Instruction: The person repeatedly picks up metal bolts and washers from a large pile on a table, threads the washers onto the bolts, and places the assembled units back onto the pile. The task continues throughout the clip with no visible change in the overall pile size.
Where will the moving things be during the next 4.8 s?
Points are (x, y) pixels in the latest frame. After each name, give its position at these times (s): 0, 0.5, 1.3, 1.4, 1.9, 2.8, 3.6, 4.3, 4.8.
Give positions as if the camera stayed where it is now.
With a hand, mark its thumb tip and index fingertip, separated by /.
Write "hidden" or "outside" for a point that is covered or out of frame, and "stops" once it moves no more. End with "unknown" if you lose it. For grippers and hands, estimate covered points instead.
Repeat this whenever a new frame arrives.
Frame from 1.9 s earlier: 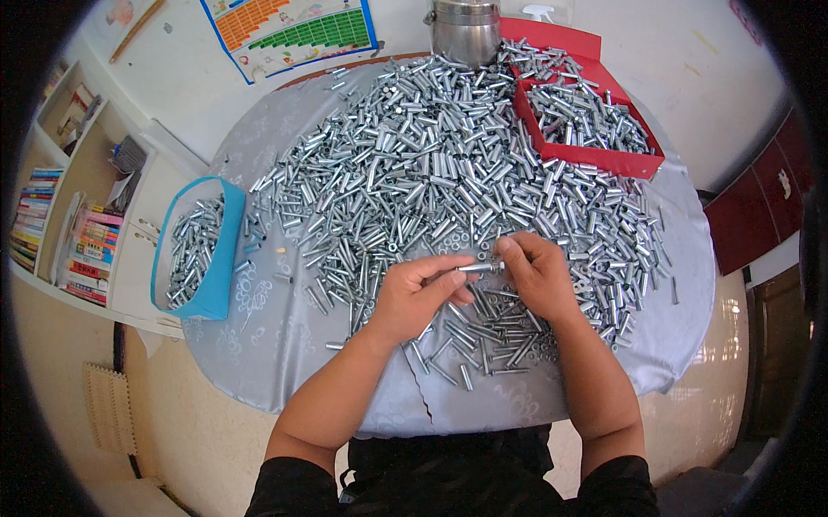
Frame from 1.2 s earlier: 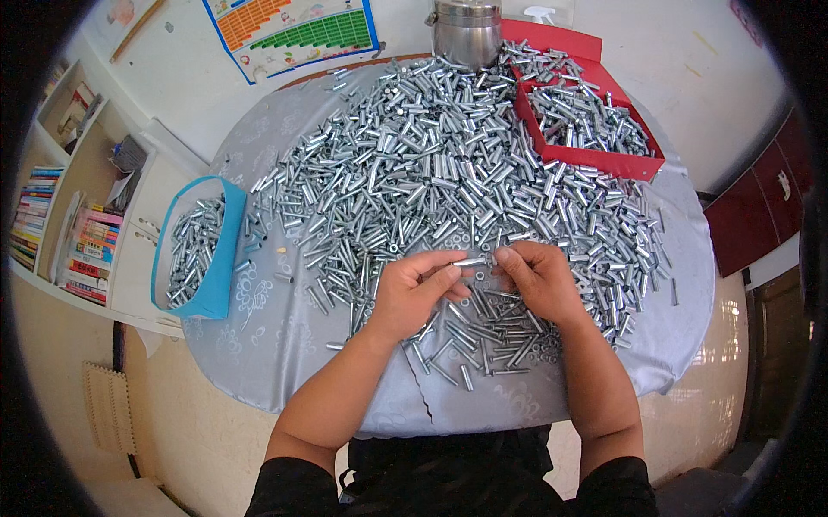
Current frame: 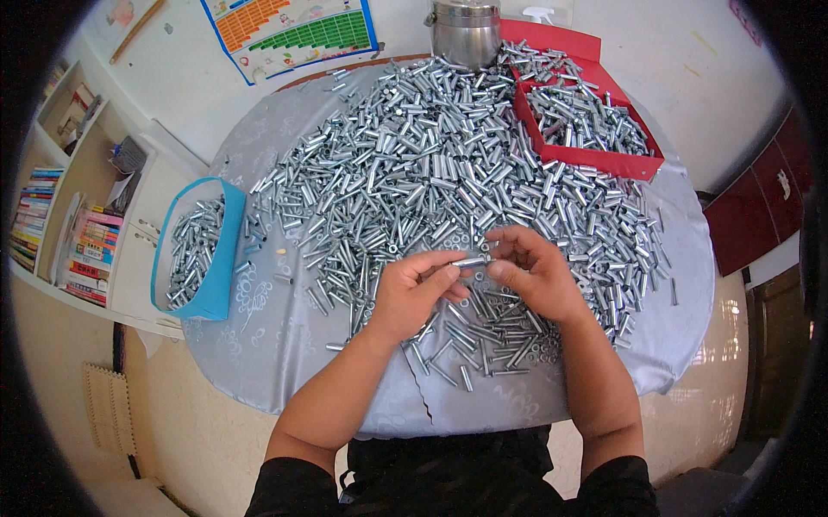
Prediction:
silver threaded bolt: hidden hidden hidden hidden hidden hidden (422, 245) (442, 251) (455, 254)
left hand: (453, 270)/(463, 255) (456, 277)/(465, 259) (424, 252)/(428, 236) (420, 248)/(426, 235) (455, 280)/(458, 269) (463, 295)/(461, 278) (410, 247)/(407, 238) (427, 253)/(425, 241) (441, 260)/(444, 250)
right hand: (493, 261)/(492, 256) (493, 261)/(495, 269) (585, 199)/(564, 182) (576, 204)/(555, 197) (529, 230)/(527, 232) (525, 234)/(525, 234) (469, 311)/(462, 292) (493, 255)/(492, 245) (490, 261)/(485, 251)

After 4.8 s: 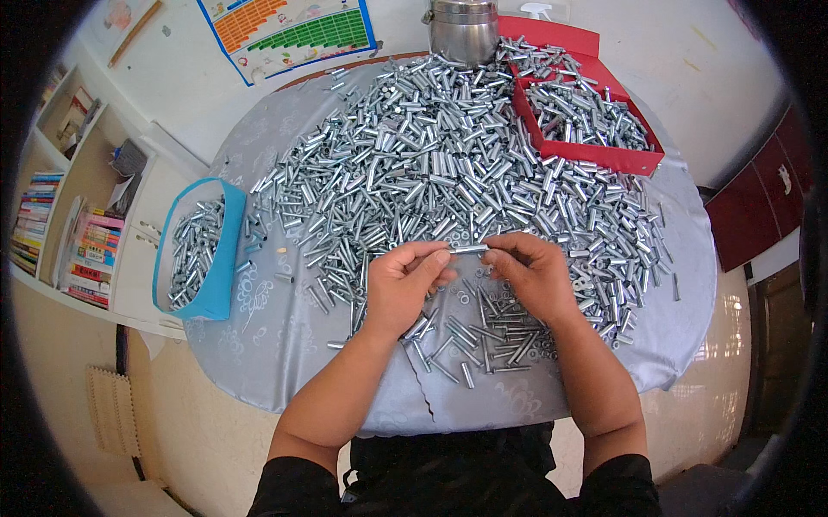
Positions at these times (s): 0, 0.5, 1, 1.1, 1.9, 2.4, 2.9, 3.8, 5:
flat metal washer: hidden hidden hidden hidden hidden (495, 253) (482, 254) (468, 242) (468, 242)
right hand: (490, 257)/(486, 248) (486, 265)/(487, 263) (501, 293)/(497, 282) (500, 298)/(495, 287) (500, 297)/(495, 289) (504, 256)/(504, 254) (493, 263)/(493, 256) (483, 273)/(484, 258) (487, 252)/(488, 251)

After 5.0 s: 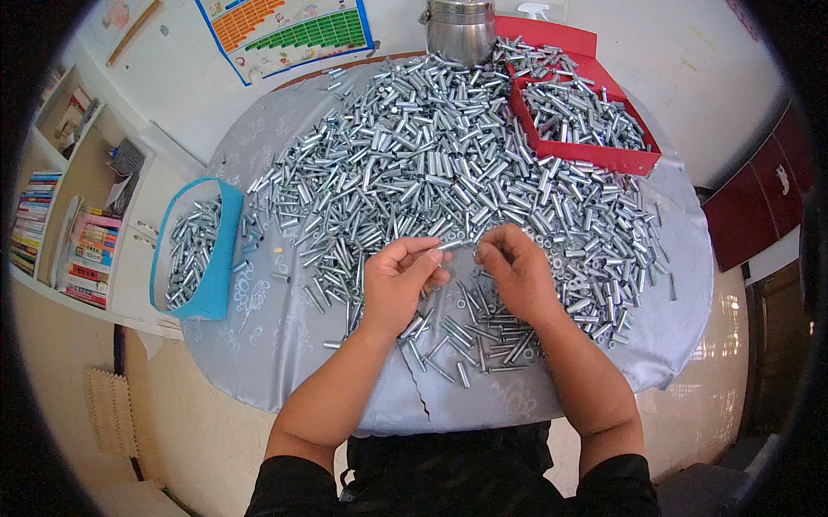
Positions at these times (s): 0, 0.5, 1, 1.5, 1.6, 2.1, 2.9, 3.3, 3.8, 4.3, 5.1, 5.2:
silver threaded bolt: (450, 244) (455, 250) (457, 251) (448, 244) (448, 245) (450, 245) (458, 253) stops
silver metal sleeve: (452, 244) (457, 250) (458, 251) (449, 244) (450, 245) (452, 245) (460, 253) stops
small metal nut: hidden hidden hidden hidden hidden (468, 270) (478, 253) (480, 253) (480, 252) (479, 253) hidden hidden
left hand: (435, 255)/(437, 243) (441, 258)/(443, 246) (441, 259)/(446, 248) (432, 253)/(436, 242) (433, 254)/(437, 242) (435, 256)/(438, 244) (444, 262)/(448, 250) (444, 262)/(448, 249) (445, 262)/(449, 250) (444, 263)/(448, 250) stops
right hand: (482, 251)/(484, 251) (482, 253)/(485, 248) (478, 261)/(476, 246) (468, 312)/(470, 294) (468, 314)/(471, 297) (474, 283)/(474, 267) (483, 256)/(479, 253) (482, 247)/(482, 251) (485, 255)/(486, 261) (484, 263)/(487, 264) (481, 257)/(484, 269) (481, 257)/(485, 270)

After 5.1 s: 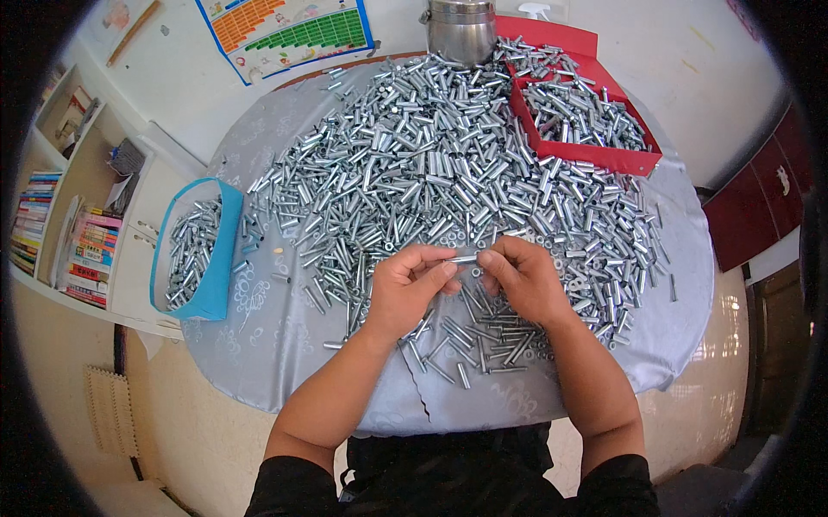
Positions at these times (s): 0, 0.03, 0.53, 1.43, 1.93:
left hand: (449, 268)/(453, 255) (450, 268)/(453, 255) (450, 271)/(454, 256) (449, 268)/(453, 258) (426, 253)/(431, 243)

